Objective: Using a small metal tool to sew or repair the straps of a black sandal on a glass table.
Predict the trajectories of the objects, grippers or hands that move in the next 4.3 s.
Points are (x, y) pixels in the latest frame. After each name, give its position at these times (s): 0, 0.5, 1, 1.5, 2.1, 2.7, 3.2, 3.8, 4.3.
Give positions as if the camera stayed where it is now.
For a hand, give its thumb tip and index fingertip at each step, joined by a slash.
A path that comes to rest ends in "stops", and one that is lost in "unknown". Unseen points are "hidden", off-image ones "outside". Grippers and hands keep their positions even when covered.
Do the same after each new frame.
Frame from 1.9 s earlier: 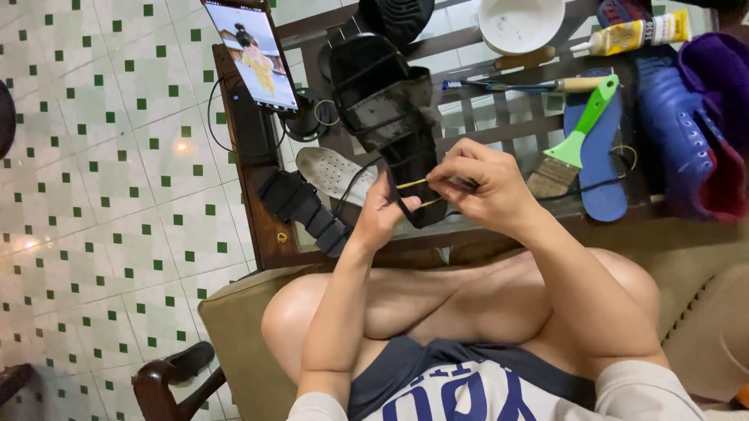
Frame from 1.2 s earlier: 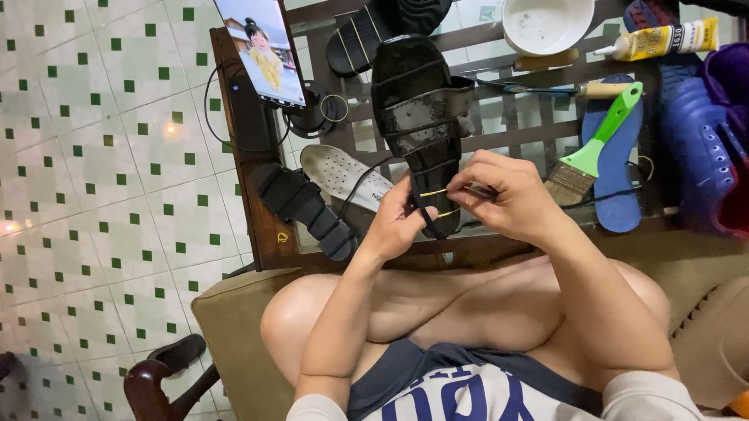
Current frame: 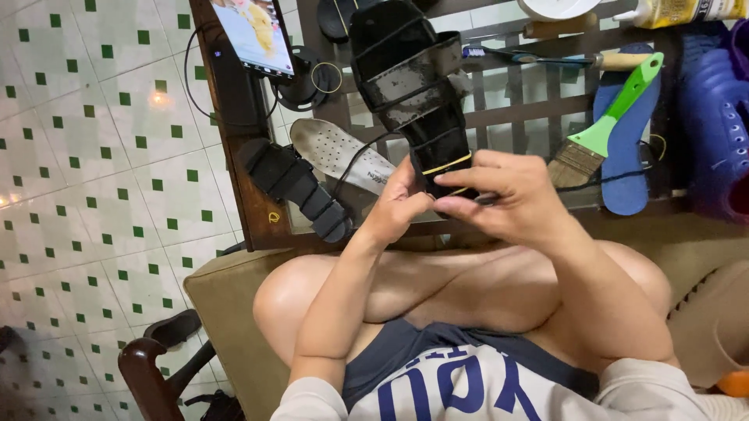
black sandal with worn grey straps: (412, 99) (375, 90) (366, 89) (368, 95) (378, 88) (383, 89) (430, 126) (444, 136) (442, 139)
small metal tweezers: (482, 199) (459, 206) (453, 206) (470, 181) (491, 150) (485, 148) (507, 150) (530, 168) (490, 182)
left hand: (436, 199)/(442, 155) (413, 183)/(417, 128) (414, 175)/(414, 133) (410, 176)/(416, 133) (407, 168)/(414, 122) (411, 169)/(418, 124) (437, 222)/(453, 177) (436, 236)/(468, 191) (437, 240)/(457, 208)
right hand: (439, 204)/(439, 184) (429, 205)/(429, 210) (428, 202)/(425, 211) (439, 195)/(452, 212) (467, 157)/(464, 152) (475, 155)/(459, 137) (502, 157)/(492, 132) (534, 164)/(525, 157) (496, 183)/(504, 174)

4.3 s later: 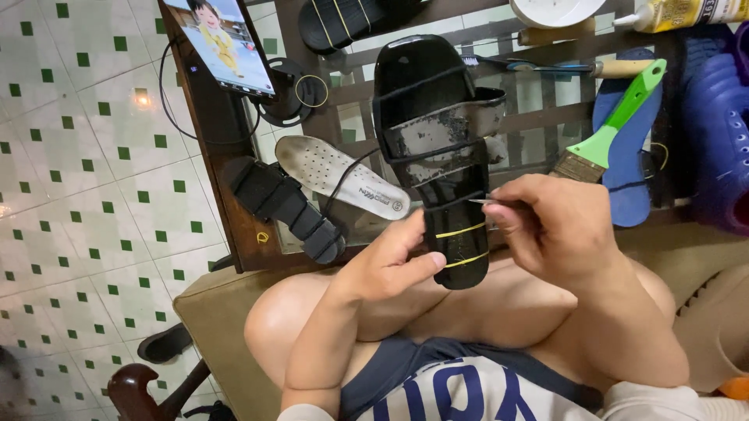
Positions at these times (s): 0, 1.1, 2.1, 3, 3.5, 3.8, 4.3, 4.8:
black sandal with worn grey straps: (438, 154) (417, 146) (434, 147) (432, 146) (440, 137) (434, 135) (439, 138) (443, 141)
small metal tweezers: (489, 202) (465, 240) (456, 234) (460, 230) (460, 230) (461, 228) (453, 212) (458, 215)
left hand: (434, 261)/(455, 226) (437, 243)/(450, 201) (430, 238)/(454, 190) (430, 230)/(454, 204) (431, 215)/(445, 207) (433, 209)/(446, 203) (438, 214)/(449, 208) (440, 225)/(447, 208)
right hand: (495, 203)/(503, 195) (482, 222)/(454, 206) (450, 220)/(457, 211) (450, 215)/(452, 212) (449, 218)/(451, 220) (447, 217)/(450, 214) (478, 212)/(471, 217) (483, 218)/(479, 209)

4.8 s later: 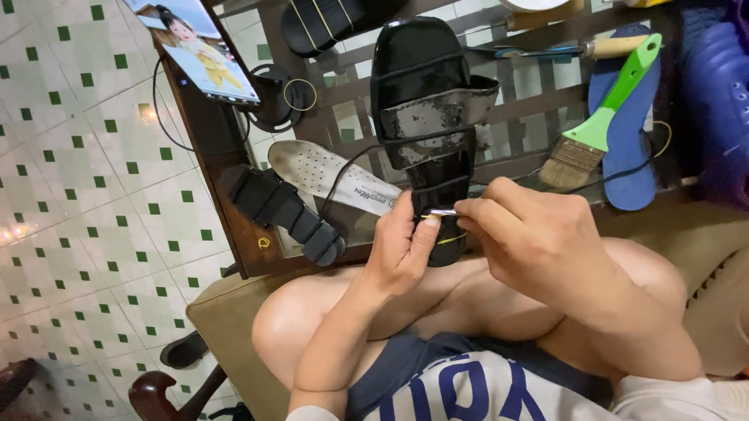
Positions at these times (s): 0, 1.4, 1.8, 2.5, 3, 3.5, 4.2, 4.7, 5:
black sandal with worn grey straps: (427, 136) (417, 131) (411, 132) (408, 134) (408, 132) (404, 134) (402, 131) (411, 130) (430, 137)
small metal tweezers: (445, 212) (448, 198) (452, 195) (446, 202) (440, 204) (444, 199) (440, 205) (439, 198) (449, 188)
left hand: (430, 222)/(437, 204) (419, 217)/(430, 183) (406, 206)/(420, 181) (408, 213)/(423, 192) (416, 217)/(423, 199) (406, 211)/(418, 182) (410, 212)/(419, 192) (412, 210)/(424, 184) (420, 213)/(436, 182)
right hand: (471, 213)/(464, 205) (467, 201)/(466, 195) (465, 192)/(475, 190) (466, 208)/(462, 196) (458, 217)/(456, 199) (460, 210)/(463, 199) (457, 218)/(457, 203) (468, 203)/(462, 195) (479, 186)/(472, 179)

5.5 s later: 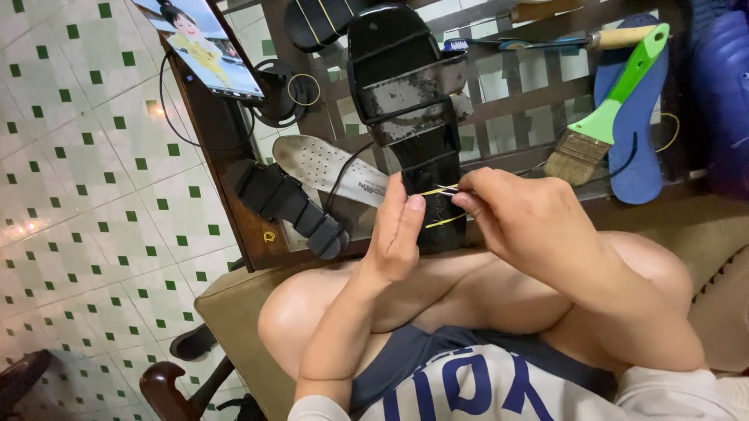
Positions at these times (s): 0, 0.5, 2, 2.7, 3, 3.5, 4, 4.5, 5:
black sandal with worn grey straps: (410, 122) (416, 120) (426, 118) (423, 122) (420, 117) (422, 119) (430, 118) (420, 120) (427, 118)
small metal tweezers: (449, 189) (447, 190) (456, 179) (461, 179) (460, 179) (455, 184) (456, 167) (476, 169) (452, 186)
right hand: (465, 199)/(471, 188) (460, 197)/(467, 190) (473, 176)/(481, 183) (480, 185)/(483, 180) (478, 188)/(479, 177) (471, 194)/(471, 184) (486, 173)/(486, 175) (496, 177)/(501, 170) (466, 191)/(472, 184)

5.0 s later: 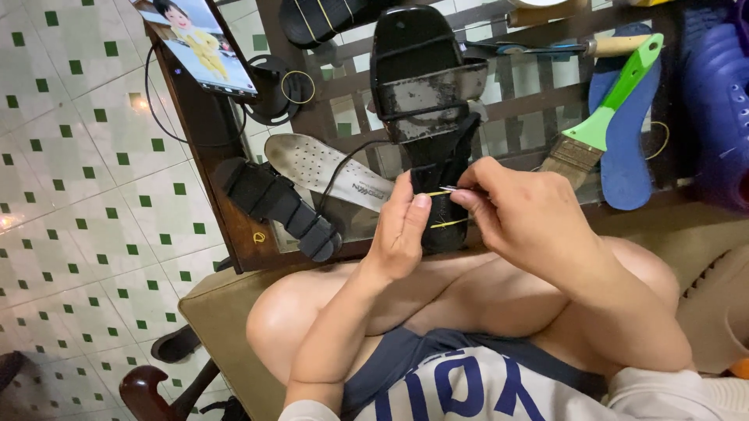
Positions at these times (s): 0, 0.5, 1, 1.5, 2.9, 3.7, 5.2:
black sandal with worn grey straps: (426, 122) (433, 130) (436, 131) (421, 142) (427, 152) (438, 168) (415, 107)
small metal tweezers: (451, 189) (445, 194) (480, 168) (513, 161) (527, 166) (517, 193) (463, 173)
left hand: (421, 201)/(435, 170) (429, 204)/(437, 177) (430, 203)/(441, 175) (423, 199)/(434, 179) (430, 200)/(443, 173) (439, 207)/(451, 176) (429, 182)/(438, 158)
right hand: (464, 195)/(470, 187) (461, 198)/(471, 197) (495, 170)/(505, 169) (553, 189)/(540, 165) (555, 195)/(554, 169) (551, 214)/(550, 209) (499, 190)/(492, 172)

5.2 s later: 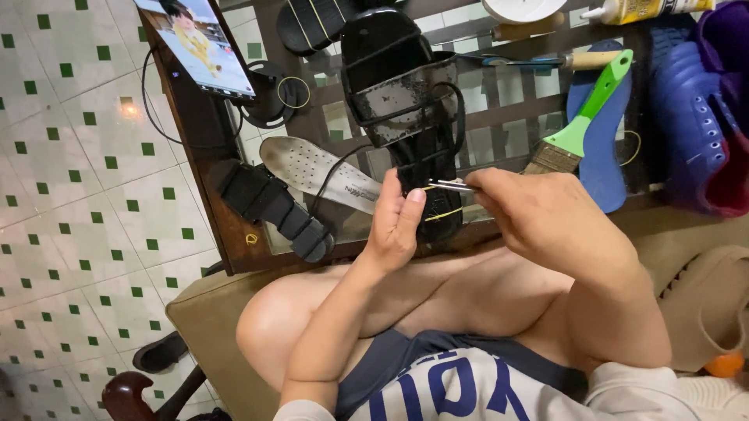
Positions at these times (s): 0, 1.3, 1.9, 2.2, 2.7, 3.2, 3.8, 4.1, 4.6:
black sandal with worn grey straps: (404, 122) (400, 119) (402, 226) (404, 232) (384, 127) (391, 114) (399, 117) (389, 117) (396, 118)
small metal tweezers: (452, 185) (458, 172) (434, 241) (447, 220) (453, 163) (435, 168) (488, 113) (494, 139) (436, 171)
left hand: (418, 195)/(426, 171) (415, 184)/(423, 157) (407, 263)/(416, 247) (408, 270)/(417, 252) (397, 187)/(405, 163) (402, 181)/(411, 157) (407, 184)/(418, 163) (401, 181)/(411, 156) (406, 184)/(413, 158)
right hand: (487, 201)/(480, 183) (494, 185)/(486, 170) (466, 249)/(456, 243) (467, 231)/(461, 219) (486, 176)/(478, 158) (470, 176)/(457, 162) (520, 130)/(511, 113) (523, 153)/(519, 133) (471, 181)/(463, 167)

